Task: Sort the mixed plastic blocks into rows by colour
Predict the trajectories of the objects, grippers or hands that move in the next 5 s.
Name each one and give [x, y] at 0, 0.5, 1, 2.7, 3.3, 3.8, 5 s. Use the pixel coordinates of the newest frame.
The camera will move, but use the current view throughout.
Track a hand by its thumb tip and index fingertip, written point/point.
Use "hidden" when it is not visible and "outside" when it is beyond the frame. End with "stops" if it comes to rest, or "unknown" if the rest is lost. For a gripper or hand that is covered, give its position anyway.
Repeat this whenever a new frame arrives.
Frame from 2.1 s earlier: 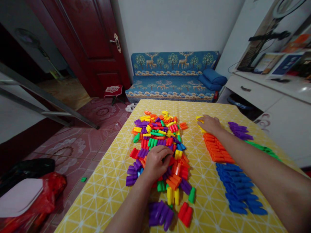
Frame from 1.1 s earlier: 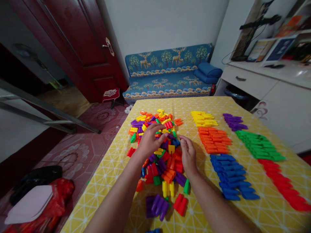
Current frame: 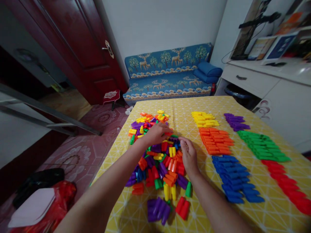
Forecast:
pile of mixed plastic blocks: [156, 151] [156, 151] [156, 152] [155, 145] stops
left hand: [168, 136]/[174, 134] [164, 147]/[167, 137] [170, 146]/[172, 137] [139, 143]/[134, 136] [161, 162]/[159, 143] [162, 153]/[161, 142] [170, 145]/[172, 139]
right hand: [183, 141]/[179, 138] [178, 143]/[177, 137] [180, 142]/[178, 137] [177, 143]/[177, 137] [167, 154]/[166, 146] [168, 151]/[167, 142] [171, 148]/[173, 138]

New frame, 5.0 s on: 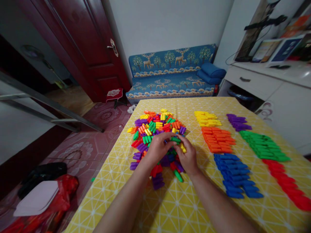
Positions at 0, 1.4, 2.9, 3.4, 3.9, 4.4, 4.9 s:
green plastic block: [176, 139] [253, 127] [260, 134] [257, 133] [255, 133] [251, 133] [251, 133]
yellow plastic block: [183, 148] [181, 156] [181, 156] [181, 156] [181, 156] [175, 156] [169, 156]
left hand: [174, 141]/[176, 135] [168, 144]/[170, 143] [168, 144]/[170, 143] [168, 144]/[170, 143] [168, 144]/[170, 143] [168, 144]/[170, 143] [172, 149]/[173, 145]
right hand: [175, 144]/[177, 135] [247, 130]/[255, 128] [267, 138]/[261, 131] [263, 133]/[259, 130] [222, 128]/[219, 124] [177, 156]/[177, 152] [175, 153]/[172, 150]

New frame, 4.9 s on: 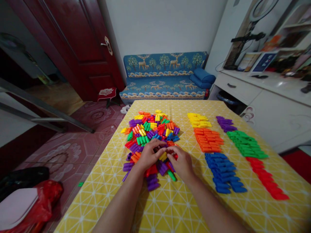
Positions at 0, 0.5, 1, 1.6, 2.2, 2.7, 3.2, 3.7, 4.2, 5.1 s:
yellow plastic block: [164, 156] [165, 156] [166, 149] [166, 147] [193, 130] [213, 123] [211, 123] [208, 124] stops
yellow plastic block: hidden hidden hidden hidden [169, 132] [169, 132] [169, 132] [169, 132] [167, 133] [161, 141]
left hand: [166, 149]/[168, 145] [164, 148]/[167, 147] [164, 149]/[165, 147] [166, 153]/[163, 154] [166, 153]/[167, 151] [166, 151]/[167, 151] [166, 151]/[167, 151] [163, 147]/[164, 147] [160, 144]/[162, 144] [161, 144]/[161, 140]
right hand: [169, 153]/[166, 150] [166, 161]/[168, 152] [168, 152]/[169, 148] [165, 152]/[169, 144] [191, 135]/[196, 129] [212, 125]/[214, 122] unknown

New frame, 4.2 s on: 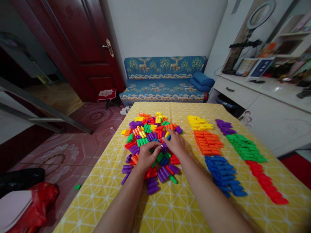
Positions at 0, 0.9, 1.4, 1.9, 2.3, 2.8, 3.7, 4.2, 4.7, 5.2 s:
yellow plastic block: [168, 135] [162, 143] [160, 143] [178, 130] [208, 123] [204, 123] stops
left hand: [161, 146]/[162, 146] [161, 146]/[162, 142] [162, 146]/[158, 148] [159, 144]/[161, 147] [160, 144]/[161, 147] [159, 144]/[161, 147] [159, 144]/[161, 147] [158, 143]/[159, 145] [160, 145]/[161, 143] [159, 145]/[161, 139]
right hand: [163, 137]/[168, 130] [163, 145]/[161, 143] [162, 148]/[159, 140] [179, 133]/[181, 125] [208, 127]/[207, 121] [206, 125]/[203, 120] [205, 123]/[204, 121] [172, 139]/[170, 134] [169, 144]/[164, 143] [169, 147]/[163, 142]

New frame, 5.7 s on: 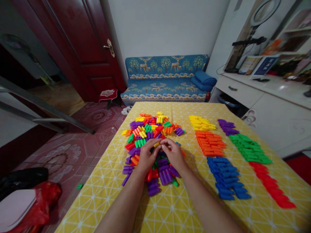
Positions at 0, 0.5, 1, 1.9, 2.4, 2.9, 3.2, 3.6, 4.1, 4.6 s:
pile of mixed plastic blocks: [153, 145] [153, 145] [153, 145] [153, 145] [153, 145] [153, 145] [153, 145] [150, 150] stops
yellow plastic block: [157, 144] [160, 146] [163, 148] [207, 114] [204, 117] stops
left hand: [161, 146]/[162, 140] [161, 147]/[161, 147] [160, 151]/[164, 140] [163, 148]/[164, 137] [163, 148]/[164, 138] [163, 147]/[164, 138] [159, 143]/[161, 141] [146, 135]/[150, 133] [161, 157]/[163, 154] [161, 159]/[163, 153]
right hand: [162, 144]/[161, 143] [160, 146]/[163, 146] [164, 151]/[165, 147] [208, 117]/[206, 113] [207, 116]/[204, 117] unknown

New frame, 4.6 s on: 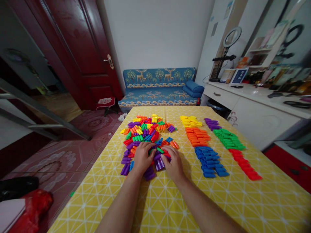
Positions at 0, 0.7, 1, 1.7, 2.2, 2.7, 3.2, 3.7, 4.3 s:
red plastic block: [167, 154] [169, 154] [169, 158] [174, 157] [177, 153] [175, 159] [173, 160] [231, 148] [245, 154]
left hand: [156, 148]/[157, 144] [154, 147]/[155, 147] [154, 142]/[158, 135] [156, 144]/[155, 145] stops
right hand: [163, 154]/[162, 148] [168, 154]/[165, 148] [172, 157]/[169, 154] [171, 159]/[173, 155] [171, 154]/[175, 155] [185, 160]/[171, 157] [176, 165]/[171, 157] [229, 152]/[229, 146] [244, 156]/[242, 152]

